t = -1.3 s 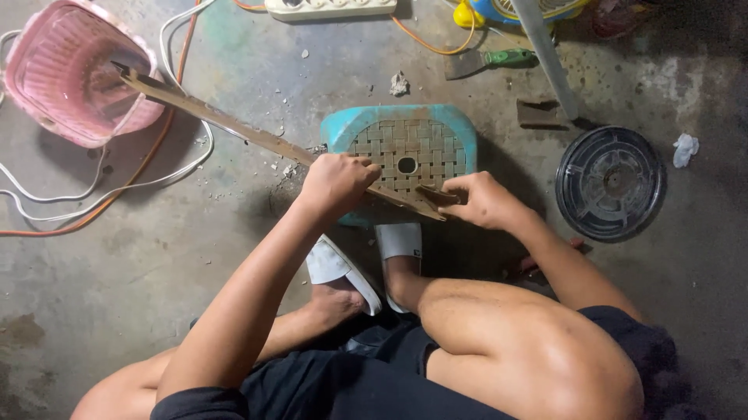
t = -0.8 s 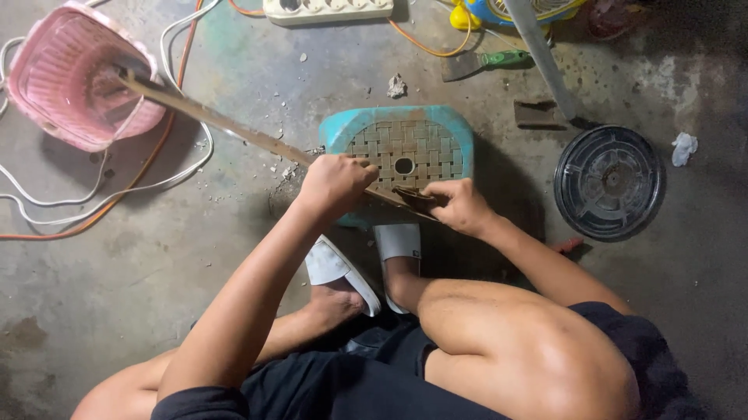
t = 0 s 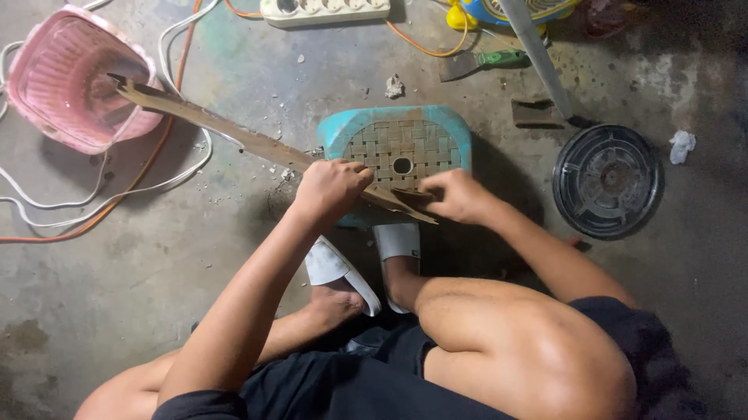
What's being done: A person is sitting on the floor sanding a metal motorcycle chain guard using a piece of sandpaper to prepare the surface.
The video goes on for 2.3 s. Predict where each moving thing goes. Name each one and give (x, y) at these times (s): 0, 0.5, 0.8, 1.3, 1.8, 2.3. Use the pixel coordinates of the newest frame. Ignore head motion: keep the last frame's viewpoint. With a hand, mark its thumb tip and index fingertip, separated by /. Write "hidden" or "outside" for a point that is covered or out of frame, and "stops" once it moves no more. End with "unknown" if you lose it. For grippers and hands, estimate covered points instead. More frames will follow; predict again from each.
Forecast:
folded piece of brown sandpaper: (413, 196) (416, 200) (390, 189) (399, 195) (422, 200) (392, 193)
right hand: (432, 207)/(416, 195) (435, 210)/(422, 204) (407, 198)/(393, 187) (419, 201)/(401, 189) (440, 211)/(424, 198) (411, 202)/(394, 188)

